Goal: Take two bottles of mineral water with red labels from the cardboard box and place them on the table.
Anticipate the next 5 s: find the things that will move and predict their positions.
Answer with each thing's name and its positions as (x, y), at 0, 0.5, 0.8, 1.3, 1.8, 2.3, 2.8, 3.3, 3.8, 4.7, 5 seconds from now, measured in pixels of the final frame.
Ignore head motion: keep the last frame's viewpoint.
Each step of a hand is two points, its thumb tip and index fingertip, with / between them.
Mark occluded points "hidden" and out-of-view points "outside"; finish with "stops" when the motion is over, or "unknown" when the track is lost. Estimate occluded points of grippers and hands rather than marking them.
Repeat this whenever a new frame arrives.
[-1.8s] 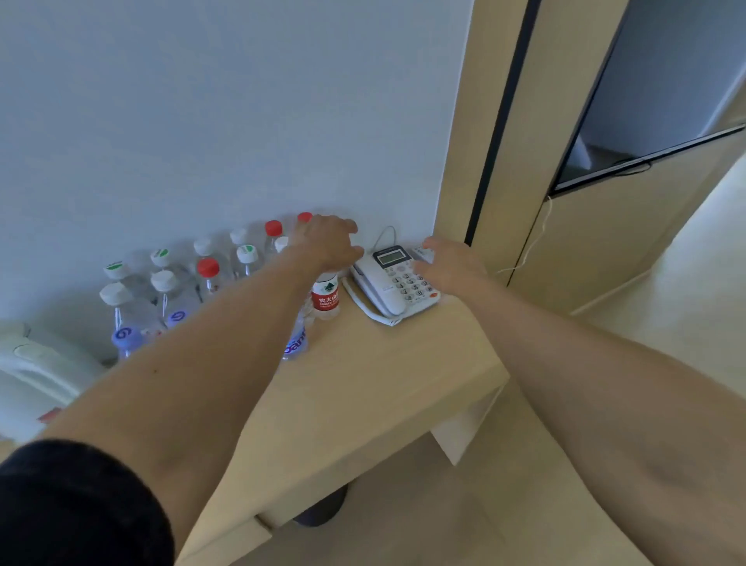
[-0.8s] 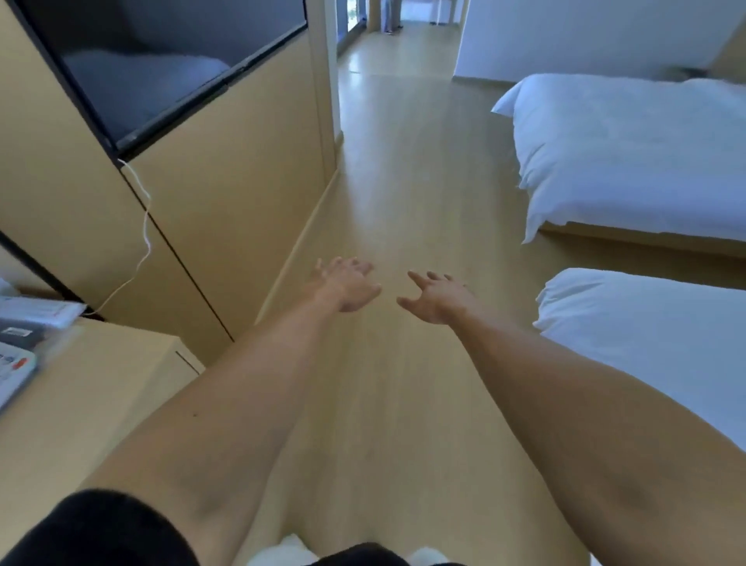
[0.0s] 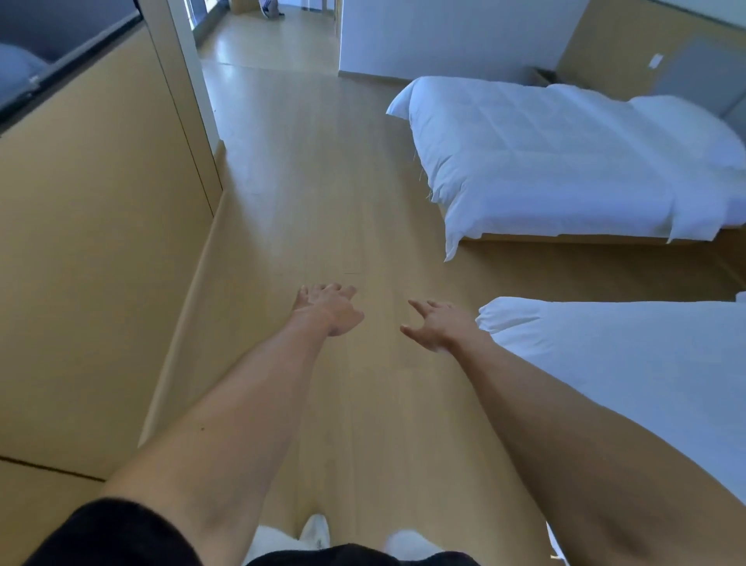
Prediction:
left hand: (360, 310)/(353, 284) (365, 239)/(360, 223) (371, 177)/(365, 166) (352, 128)/(347, 123) (340, 79)/(338, 77) (340, 53)/(338, 52) (348, 38)/(347, 37) (349, 21)/(349, 20) (360, 15)/(361, 15) (386, 2)/(388, 3) outside
right hand: (401, 324)/(412, 297) (390, 240)/(397, 225) (391, 182)/(396, 170) (368, 129)/(370, 125) (353, 80)/(358, 78) (351, 59)/(354, 58) (357, 44)/(361, 42) (361, 24)/(366, 23) (370, 23)/(375, 23) (392, 7)/(398, 8) (405, 3)/(412, 4)

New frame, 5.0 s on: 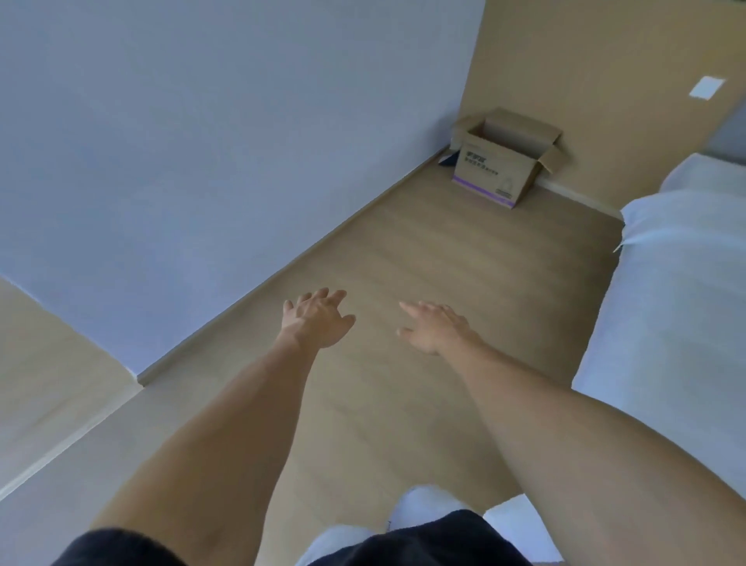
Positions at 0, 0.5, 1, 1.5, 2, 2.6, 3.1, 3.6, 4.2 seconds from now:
left hand: (353, 312)/(343, 289) (421, 215)/(416, 202) (456, 158)/(452, 150) (464, 107)/(465, 105) (485, 90)/(485, 92) (507, 79)/(506, 79) (509, 88)/(508, 89) (492, 130)/(489, 130) (481, 155)/(478, 153)
right hand: (397, 328)/(402, 299) (442, 235)/(449, 223) (470, 181)/(477, 173) (481, 122)/(490, 118) (497, 102)/(506, 99) (520, 86)/(525, 86) (517, 90)/(524, 93) (499, 132)/(504, 133) (481, 162)/(486, 162)

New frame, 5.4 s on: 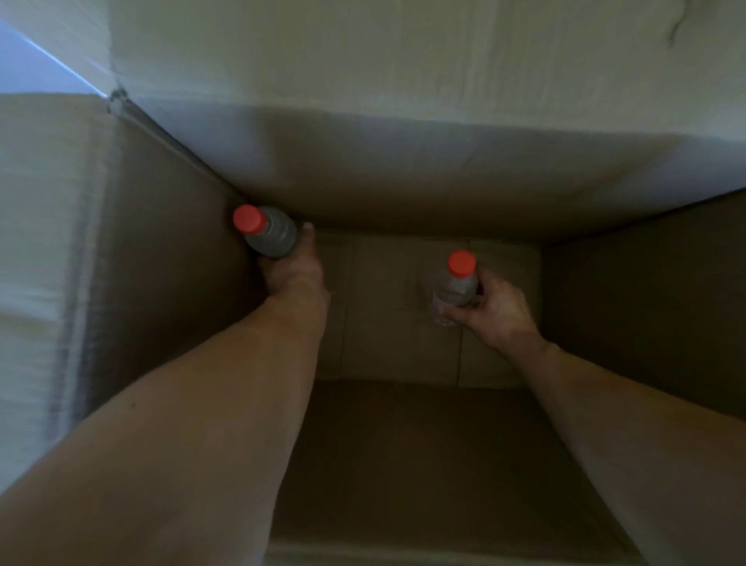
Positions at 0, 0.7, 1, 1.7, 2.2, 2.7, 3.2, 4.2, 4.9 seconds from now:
larger water bottle with red and white label: (275, 235) (331, 265) (354, 294) (472, 347) hidden hidden hidden hidden hidden
smaller water bottle with red label: (456, 289) (463, 293) (482, 303) outside hidden hidden hidden hidden hidden
left hand: (313, 217)/(272, 243) (351, 261)/(322, 260) (378, 290)/(352, 280) (504, 374)/(461, 289) unknown
right hand: (440, 312)/(457, 277) (444, 313)/(464, 275) (455, 325)/(476, 277) (651, 338)/(625, 263) unknown

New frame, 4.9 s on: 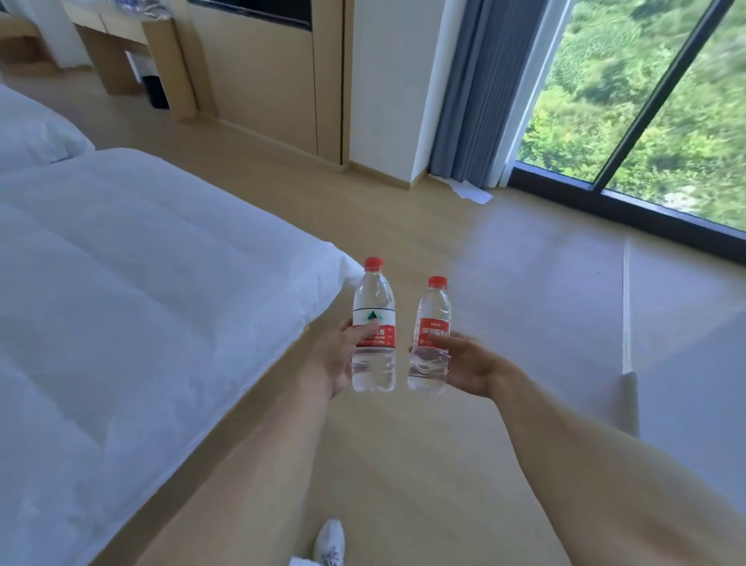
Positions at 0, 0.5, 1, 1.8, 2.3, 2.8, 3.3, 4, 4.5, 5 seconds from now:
larger water bottle with red and white label: (374, 328) (403, 262) (435, 195) (408, 135) (363, 113) (317, 91) (278, 87) (215, 66) (177, 53) (139, 45)
smaller water bottle with red label: (431, 337) (445, 271) (469, 203) (430, 133) (380, 113) (332, 92) (294, 86) (231, 63) (192, 53) (154, 45)
left hand: (379, 327)/(378, 321) (412, 259)/(402, 259) (443, 191)/(433, 195) (413, 132)/(406, 136) (367, 110)/(360, 114) (321, 88)/(313, 94) (282, 84)/(275, 88) (218, 63)/(212, 67) (181, 49)/(173, 54) (141, 41)/(136, 46)
right hand: (426, 344)/(415, 339) (439, 273)/(435, 269) (467, 203)/(460, 204) (429, 130)/(425, 137) (379, 112)/(375, 117) (331, 91)/(328, 95) (293, 84)/(291, 90) (230, 60)/(228, 66) (191, 50)/(189, 56) (152, 43)/(152, 48)

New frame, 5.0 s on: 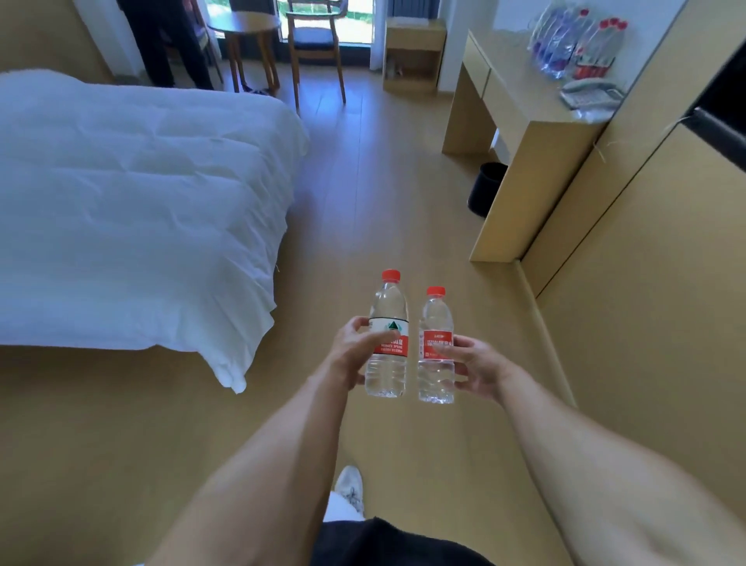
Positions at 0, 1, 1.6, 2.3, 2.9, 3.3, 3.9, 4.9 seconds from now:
larger water bottle with red and white label: (388, 336) (382, 128) (414, 81) (470, 49) (524, 51) (545, 54) (546, 58) (559, 46)
smaller water bottle with red label: (436, 348) (411, 133) (437, 88) (486, 61) (539, 56) (554, 62) (553, 71) (550, 54)
left hand: (398, 338)/(382, 324) (389, 123)/(378, 126) (418, 78)/(413, 81) (472, 47)/(472, 49) (521, 53)/(526, 51) (537, 57)/(549, 53) (537, 64)/(551, 57) (571, 37)/(579, 35)
right hand: (429, 352)/(427, 343) (408, 130)/(407, 137) (433, 84)/(435, 93) (484, 57)/(486, 65) (534, 52)/(543, 58) (543, 64)/(559, 62) (542, 73)/(562, 70) (552, 54)/(562, 47)

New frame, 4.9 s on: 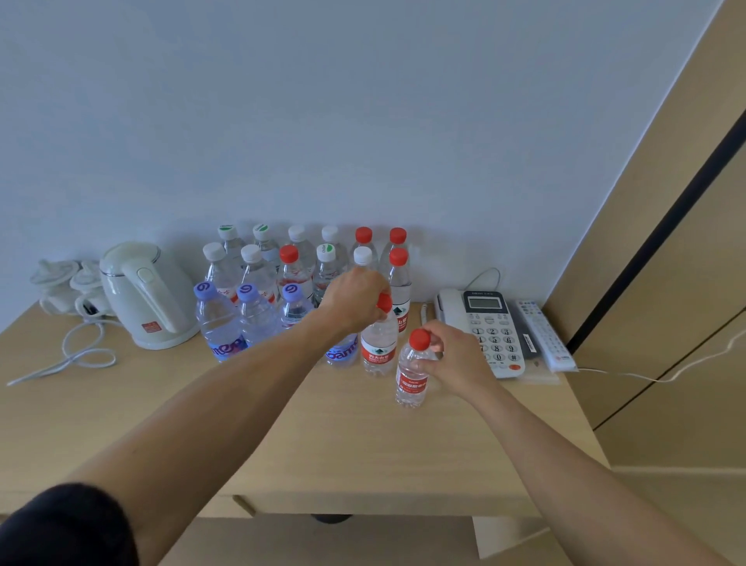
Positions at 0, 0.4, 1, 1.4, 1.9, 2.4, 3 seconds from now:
smaller water bottle with red label: (413, 371) (415, 352) (409, 331) stops
left hand: (385, 312)/(384, 297) (379, 300)/(377, 284) stops
right hand: (410, 367)/(415, 343) (415, 348)/(420, 326) (409, 325)/(414, 304) stops

